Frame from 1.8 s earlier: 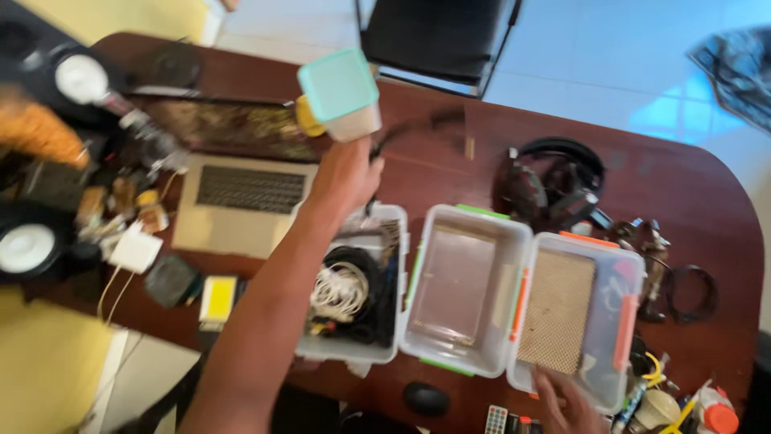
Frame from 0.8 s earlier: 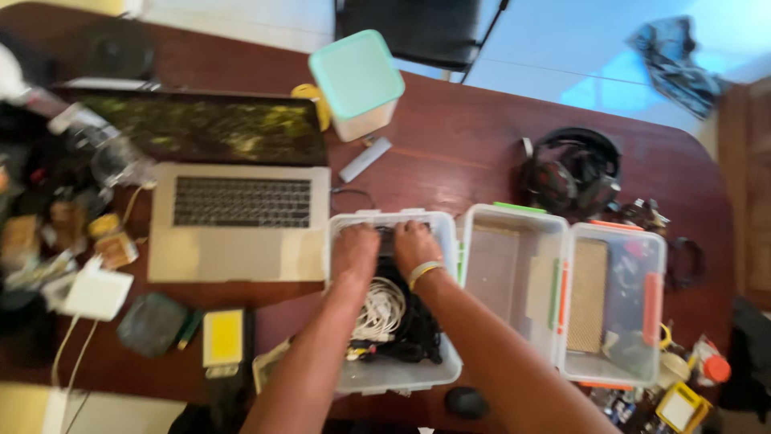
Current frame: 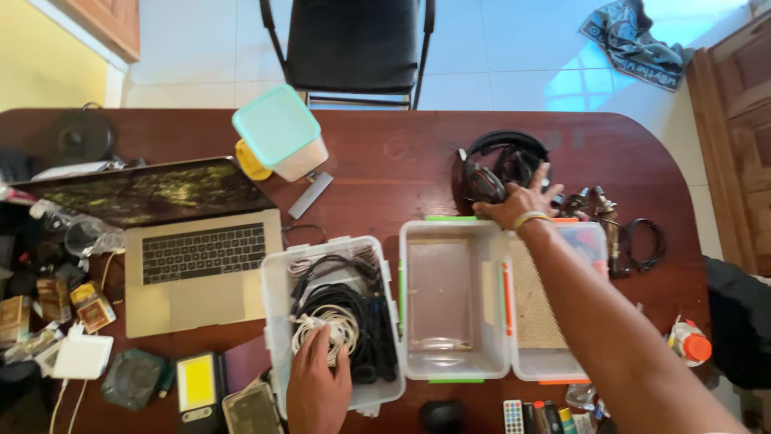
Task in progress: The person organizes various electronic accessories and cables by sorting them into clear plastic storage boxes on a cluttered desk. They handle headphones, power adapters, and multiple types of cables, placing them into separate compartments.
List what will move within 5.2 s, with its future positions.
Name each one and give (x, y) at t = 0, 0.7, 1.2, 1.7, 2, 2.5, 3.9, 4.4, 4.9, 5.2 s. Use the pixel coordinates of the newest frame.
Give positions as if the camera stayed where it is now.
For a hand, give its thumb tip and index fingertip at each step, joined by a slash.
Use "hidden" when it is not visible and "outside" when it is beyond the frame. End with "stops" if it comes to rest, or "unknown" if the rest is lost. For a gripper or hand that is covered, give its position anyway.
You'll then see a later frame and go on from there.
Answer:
black and red headphones: (504, 169) (667, 156) (643, 175) (629, 180) stops
coiled black power cord: hidden (516, 171) (516, 171) (506, 169) (522, 153) (525, 178) (520, 319) (316, 288) (331, 278) (325, 275)
black power adapter with cord: hidden (558, 205) (558, 205) (548, 193) (542, 185) (530, 172) (422, 319) (449, 352) (444, 352) (440, 352)
left hand: (341, 346)/(324, 324) (434, 354)/(423, 331) (422, 380)/(414, 359) (436, 394)/(423, 372) (433, 399)/(419, 376) (424, 392)/(411, 364) (442, 342)/(443, 354) (457, 380)/(444, 375) (460, 380)/(450, 353) (459, 376)/(456, 349)
right hand: (476, 208)/(503, 186) (647, 177)/(671, 177) (622, 189)/(663, 180) (510, 173)/(535, 171) (530, 154)/(550, 159) (545, 184)/(549, 186) (537, 326)/(525, 320) (322, 279)/(325, 267) (339, 300)/(351, 255) (334, 292)/(348, 254)

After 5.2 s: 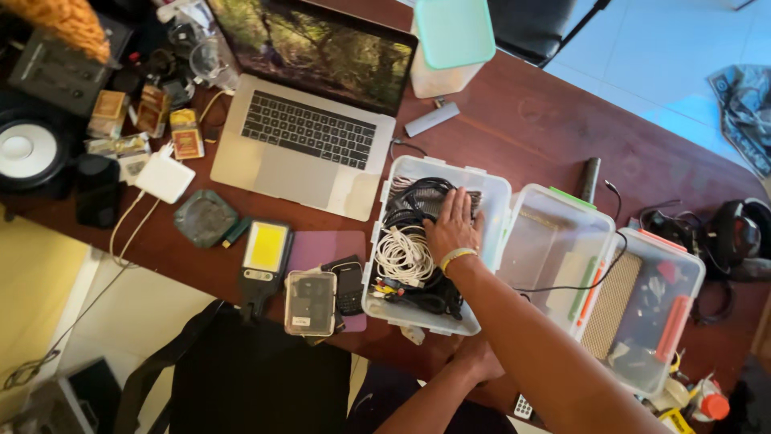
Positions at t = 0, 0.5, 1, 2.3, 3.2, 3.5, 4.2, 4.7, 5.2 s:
black power adapter with cord: (514, 320) (513, 317) (529, 291) (539, 302) (569, 411) (508, 359) (498, 314) (499, 381) (461, 370)
left hand: (535, 348)/(535, 324) (544, 346)/(533, 323) (600, 359)/(595, 328) (546, 300)/(558, 309) outside/(565, 412) (533, 379)/(528, 363) (494, 311)/(505, 326) (507, 377)/(500, 379) (452, 407)/(439, 361)
right hand: (427, 222)/(457, 192) (547, 257)/(544, 231) (681, 321)/(683, 317) (599, 414)/(597, 366) (631, 380)/(625, 376) (563, 399)/(543, 369) (547, 397)/(549, 356) (507, 428)/(505, 400) (466, 398)/(461, 342)

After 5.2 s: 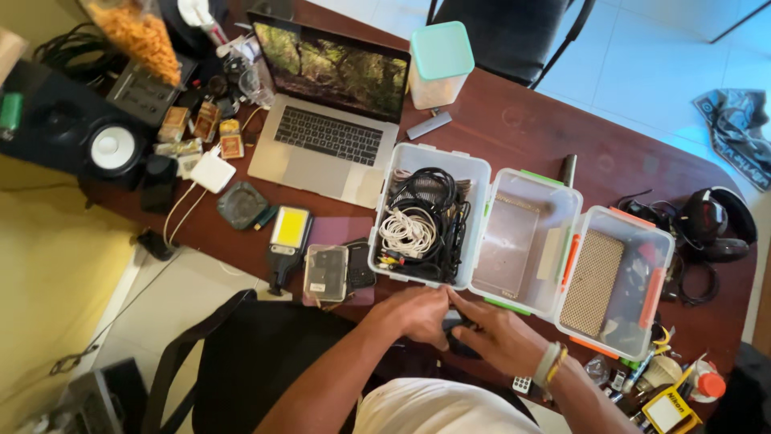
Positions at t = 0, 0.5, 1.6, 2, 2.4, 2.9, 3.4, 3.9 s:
black power adapter with cord: (457, 328) (439, 172) (427, 163) (435, 167) (438, 165) (430, 165) stops
left hand: (447, 350)/(436, 315) (425, 178)/(431, 157) (419, 184)/(420, 153) (425, 190)/(420, 155) (429, 198)/(425, 161) (491, 253)/(490, 239) (485, 300)/(484, 298) (514, 312)/(513, 304)
right hand: (456, 331)/(451, 288) (441, 180)/(441, 160) (437, 189)/(456, 156) (437, 207)/(460, 178) (435, 207)/(464, 179) (499, 274)/(504, 258) (561, 377)/(562, 371) (545, 391)/(543, 387)

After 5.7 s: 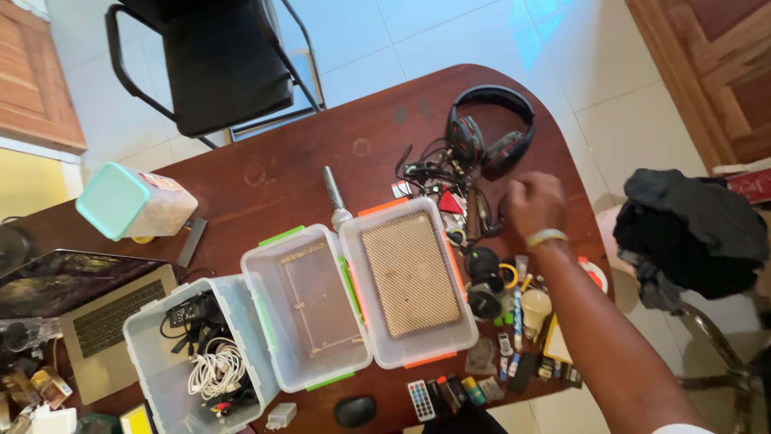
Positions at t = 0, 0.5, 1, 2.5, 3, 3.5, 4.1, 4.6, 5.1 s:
black and red headphones: (490, 130) (497, 125) (503, 71) (301, 342) (324, 343) (159, 347) (238, 332) (227, 319) (217, 317)
right hand: (517, 182)/(521, 181) (445, 142)/(476, 116) (503, 68)/(504, 49) outside/(265, 386) (323, 430)/(312, 377) outside/(139, 400) (244, 346)/(259, 332) (225, 369)/(225, 325) (224, 357)/(228, 314)

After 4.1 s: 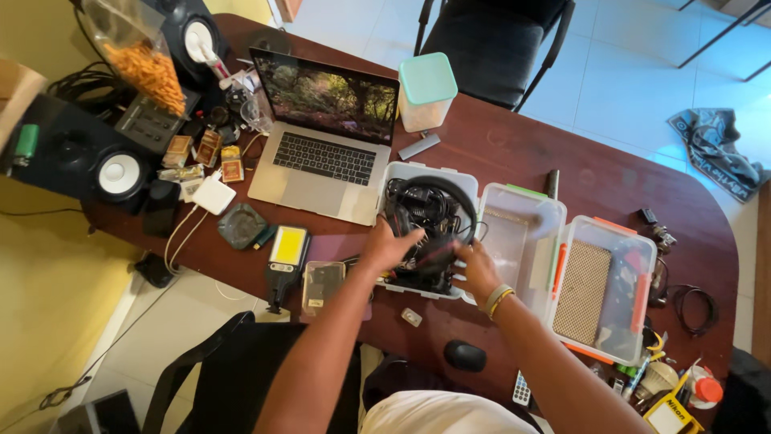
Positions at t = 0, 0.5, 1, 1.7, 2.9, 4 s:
black and red headphones: (430, 225) (423, 208) (424, 200) (426, 189) (433, 211) (433, 211)
left hand: (422, 231)/(395, 216) (418, 215)/(381, 205) (416, 229)/(385, 197) (411, 224)/(393, 183) (550, 331)/(551, 303) (488, 341)/(489, 311)
right hand: (462, 241)/(456, 239) (427, 245)/(448, 214) (430, 236)/(450, 207) (429, 231)/(455, 196) (616, 357)/(650, 374) (678, 314)/(675, 313)

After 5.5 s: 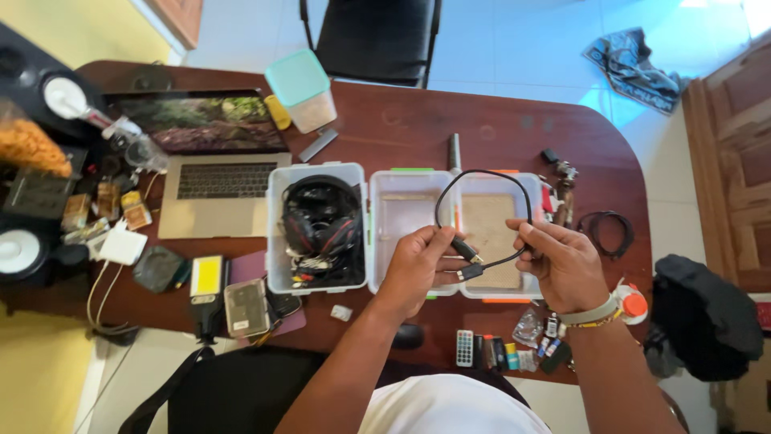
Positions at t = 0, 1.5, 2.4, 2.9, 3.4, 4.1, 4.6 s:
short black USB cable: (482, 217) (392, 238) (363, 264) (348, 283) (317, 290) (327, 280) (335, 283)
left hand: (447, 229)/(462, 240) (388, 283)/(394, 292) (395, 293)/(403, 281) (352, 310)/(361, 298) (318, 316)/(330, 315) (325, 298)/(336, 297) (337, 307)/(350, 313)
right hand: (530, 228)/(514, 222) (407, 252)/(397, 243) (367, 285)/(374, 261) (338, 281)/(344, 260) (321, 283)/(326, 264) (337, 279)/(338, 272) (342, 290)/(340, 284)

